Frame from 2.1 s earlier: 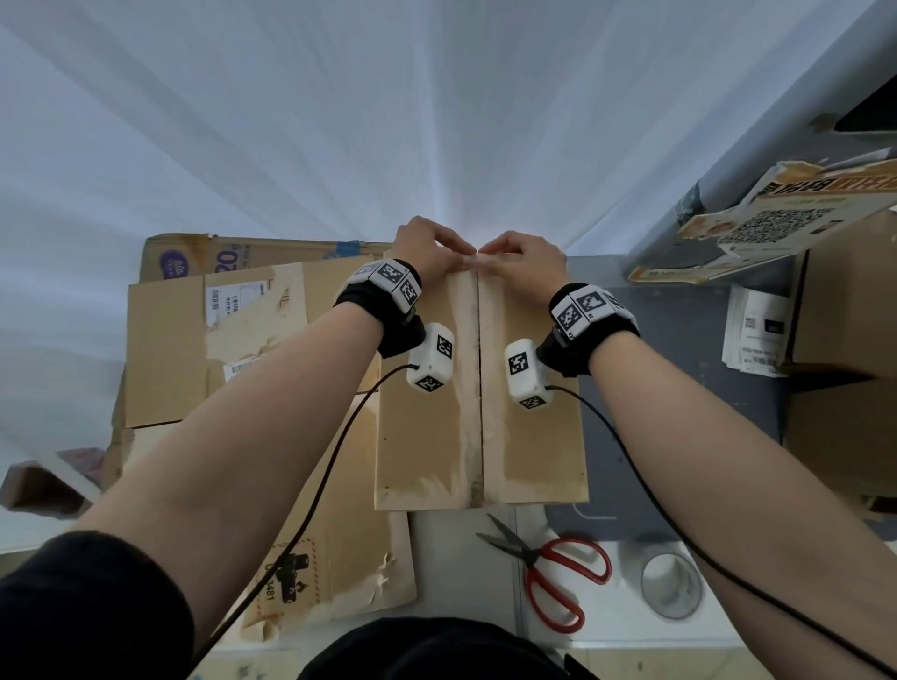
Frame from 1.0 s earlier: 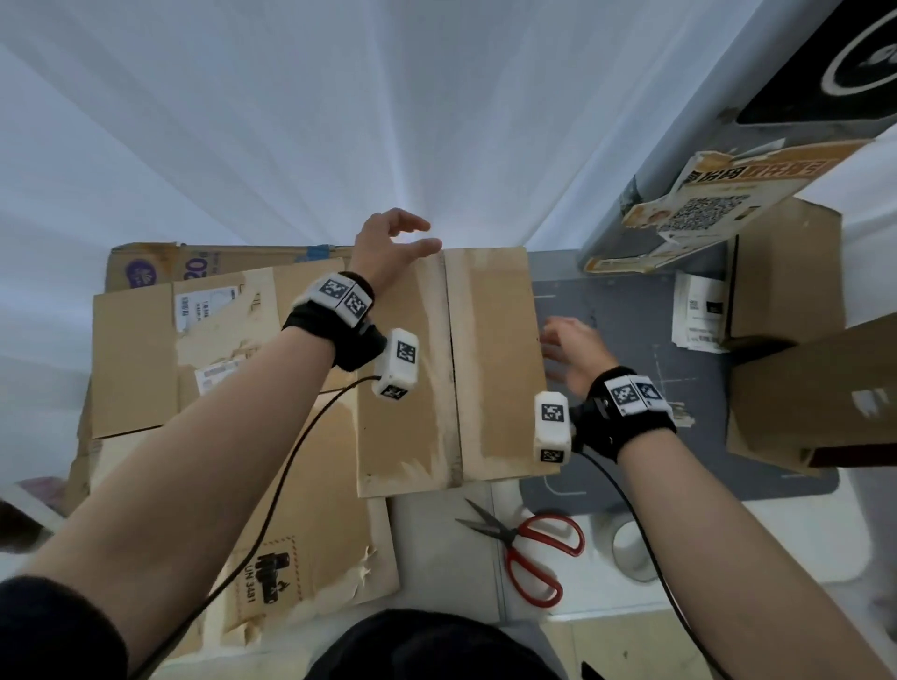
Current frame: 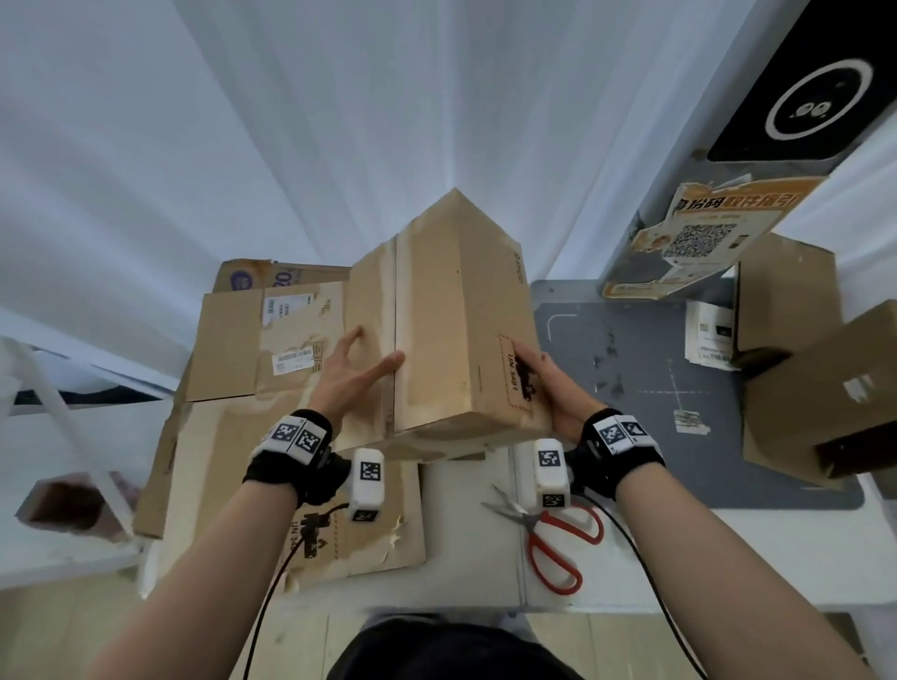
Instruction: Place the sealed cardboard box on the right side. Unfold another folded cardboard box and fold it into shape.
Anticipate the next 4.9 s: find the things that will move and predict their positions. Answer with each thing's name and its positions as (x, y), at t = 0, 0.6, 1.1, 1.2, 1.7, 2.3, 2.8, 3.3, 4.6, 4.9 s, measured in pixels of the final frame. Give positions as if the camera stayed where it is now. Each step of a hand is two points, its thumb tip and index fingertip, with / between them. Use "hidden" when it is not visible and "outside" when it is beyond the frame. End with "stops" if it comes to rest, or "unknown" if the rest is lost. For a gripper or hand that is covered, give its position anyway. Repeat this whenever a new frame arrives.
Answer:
brown PICO cardboard box: (439, 331) (468, 319) (535, 343) (546, 356) (584, 363) (579, 357) (590, 356) (650, 358) (660, 349) (660, 349)
brown PICO cardboard box with shipping labels: (273, 421) (273, 421) (273, 421) (273, 421) (273, 421) (273, 421) (273, 421) (273, 421) (273, 421) (298, 432)
left hand: (400, 351)/(361, 325) (384, 332)/(429, 349) (446, 383)/(459, 401) (464, 381)/(482, 405) (539, 372)/(491, 370) (525, 377)/(483, 363) (570, 383)/(530, 371) (604, 389)/(585, 359) (415, 428)/(379, 419) (422, 434)/(375, 414)
right hand: (511, 345)/(510, 363) (486, 334)/(500, 285) (502, 386)/(529, 316) (512, 393)/(542, 326) (521, 399)/(575, 345) (695, 345)/(733, 314) (645, 353)/(661, 342) (674, 404)/(683, 355) (425, 473)/(424, 467) (422, 467)/(412, 462)

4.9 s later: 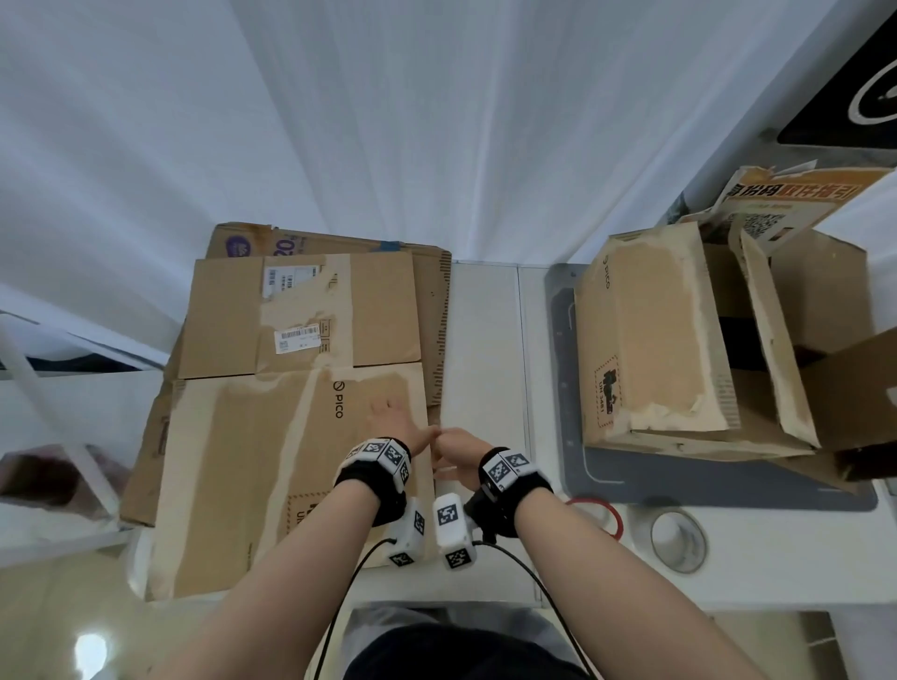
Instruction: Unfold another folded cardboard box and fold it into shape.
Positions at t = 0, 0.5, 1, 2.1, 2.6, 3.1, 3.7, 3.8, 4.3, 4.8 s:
brown PICO cardboard box with shipping labels: (297, 414) (297, 413) (286, 411) (312, 391) (430, 376) (453, 367) (443, 355) (454, 356) (483, 365) (471, 379)
left hand: (438, 423)/(386, 399) (449, 427)/(411, 435) (389, 409)/(374, 393) (412, 287)/(395, 266) (385, 170)/(362, 135) (388, 200)/(372, 176) (334, 197)/(309, 172) (334, 186)/(309, 166) (331, 248)/(314, 232) (284, 252)/(254, 205)
right hand: (437, 458)/(424, 451) (442, 466)/(428, 455) (435, 441)/(420, 431) (484, 456)/(472, 443) (612, 320)/(589, 341) (607, 279)/(587, 312) (625, 303)/(609, 265) (647, 308)/(621, 272) (646, 285)/(619, 284) (593, 375)/(582, 353)

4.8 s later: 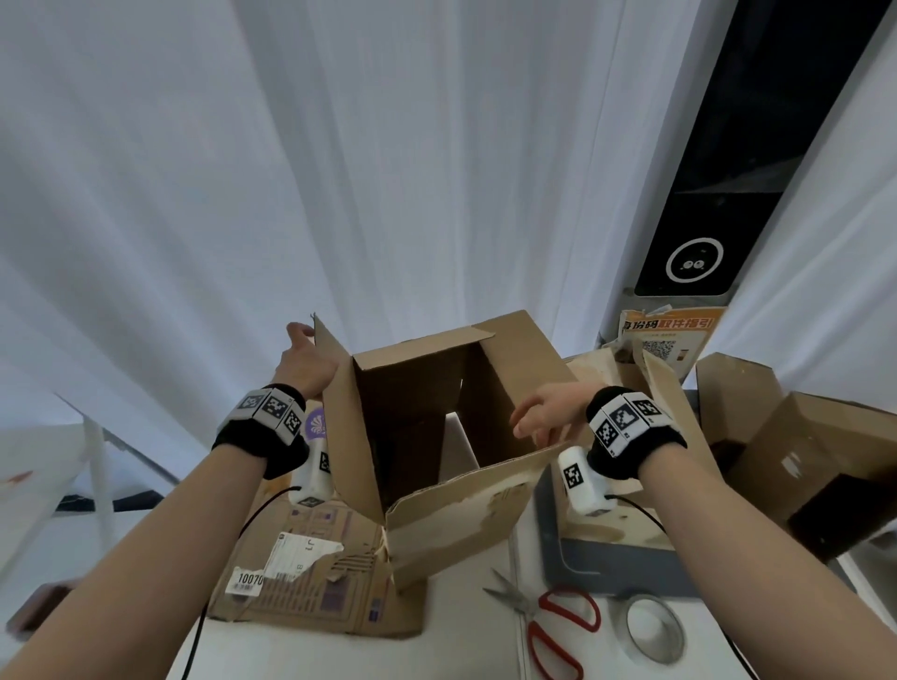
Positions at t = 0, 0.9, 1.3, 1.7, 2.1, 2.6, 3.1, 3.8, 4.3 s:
brown PICO cardboard box with shipping labels: (437, 442) (441, 445) (458, 438) (453, 437) (455, 439) (439, 447) (443, 445) (423, 435) (421, 410)
left hand: (326, 361)/(313, 338) (343, 376)/(328, 315) (413, 359)/(387, 317) (428, 453)/(411, 380) (429, 461)/(411, 388) (428, 459)/(412, 388) (433, 435)/(396, 397) (403, 410)/(353, 409) (379, 419)/(339, 423)
right hand: (512, 430)/(512, 423) (465, 443)/(463, 399) (475, 438)/(478, 406) (511, 402)/(505, 385) (558, 402)/(593, 390) (462, 385)/(467, 405) (467, 450)/(498, 410) (454, 423)/(464, 399) (421, 414)/(420, 354)

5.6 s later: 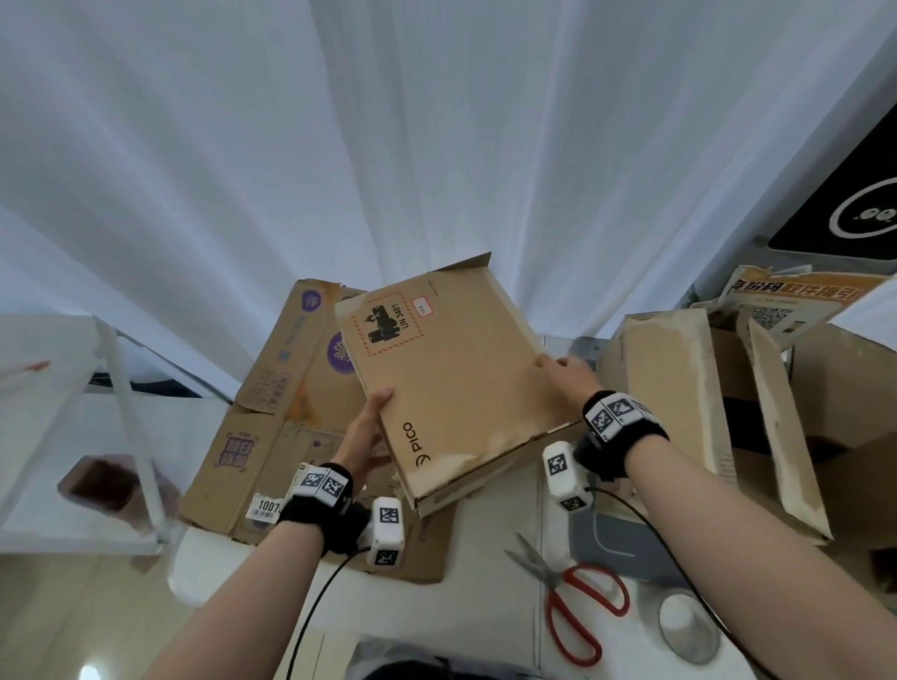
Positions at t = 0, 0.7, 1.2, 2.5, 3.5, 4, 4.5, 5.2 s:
brown PICO cardboard box with shipping labels: (451, 381) (435, 382) (430, 375) (451, 407) (449, 407) (465, 407) (466, 404) (498, 411)
left hand: (391, 386)/(404, 406) (363, 399)/(386, 406) (347, 408)/(378, 410) (377, 378)/(357, 335) (352, 390)/(328, 335) (442, 413)/(411, 364) (420, 457)/(416, 393) (438, 437)/(457, 367)
right hand: (534, 358)/(550, 368) (529, 366)/(527, 372) (520, 339)/(518, 344) (459, 525)/(444, 481) (542, 379)/(555, 364) (529, 419)/(537, 381) (571, 372)/(591, 334) (608, 428)/(602, 405)

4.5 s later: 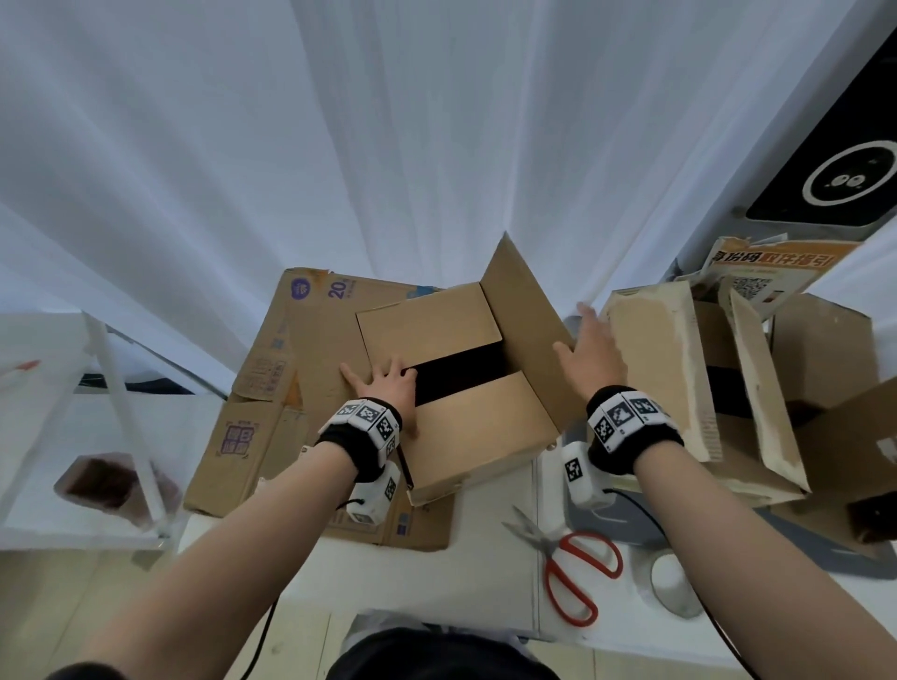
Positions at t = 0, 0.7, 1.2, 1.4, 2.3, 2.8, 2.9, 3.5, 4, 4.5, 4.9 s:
brown PICO cardboard box with shipping labels: (460, 381) (491, 386) (478, 385) (478, 387) (491, 389) (486, 385) (480, 383) (445, 368) (448, 328) (470, 372) (460, 376)
left hand: (417, 434)/(411, 374) (434, 415)/(450, 346) (433, 413)/(446, 351) (421, 394)/(427, 330) (500, 436)/(484, 404) (544, 429)/(490, 380) (555, 405)/(478, 375) (473, 369)/(409, 343) (400, 313)/(428, 345) (389, 367)/(409, 409) (415, 382)/(387, 379)
right hand: (560, 345)/(579, 308) (597, 396)/(592, 375) (529, 455)/(522, 416) (512, 458)/(527, 416) (498, 463)/(524, 413) (573, 421)/(553, 421) (571, 420)/(549, 419) (494, 400)/(485, 419) (479, 333)/(489, 309) (437, 420)/(445, 387) (551, 377)/(596, 351)

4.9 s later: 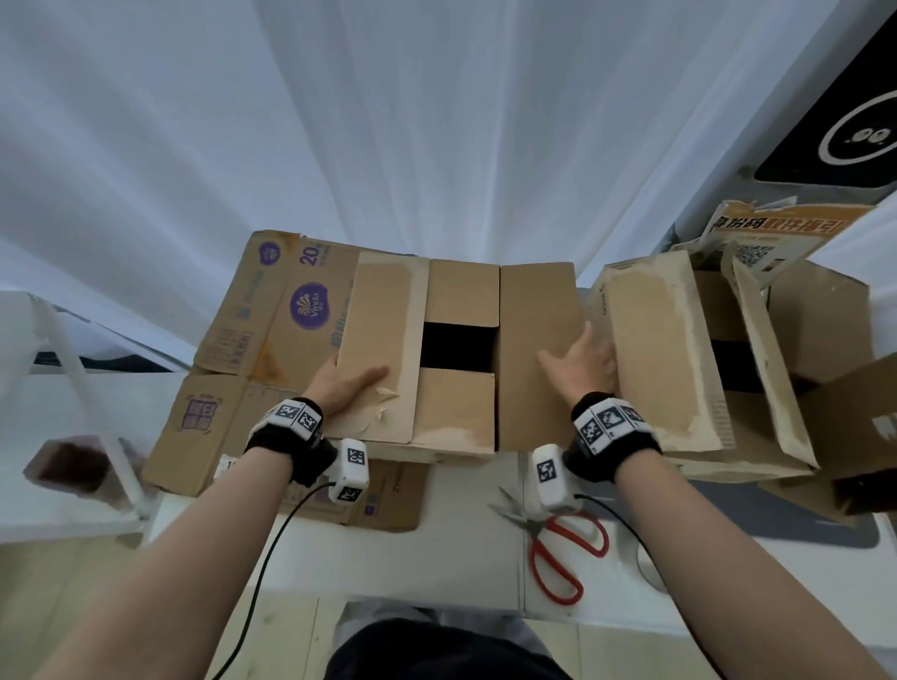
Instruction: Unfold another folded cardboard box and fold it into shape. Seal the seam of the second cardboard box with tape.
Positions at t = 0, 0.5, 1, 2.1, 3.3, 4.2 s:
brown PICO cardboard box with shipping labels: (442, 358) (467, 365) (502, 382) (504, 388) stops
roll of clear tape: (649, 566) (649, 566) hidden (689, 575) (681, 477) (569, 458)
left hand: (392, 366)/(363, 361) (448, 381)/(382, 330) (483, 420)/(451, 344) (519, 457)/(530, 395) (524, 459)/(530, 395) (506, 417)/(500, 418)
right hand: (539, 357)/(586, 329) (546, 357)/(547, 310) (520, 431)/(526, 375) (631, 554)/(646, 535) (604, 433)/(621, 447) (522, 446)/(529, 442)

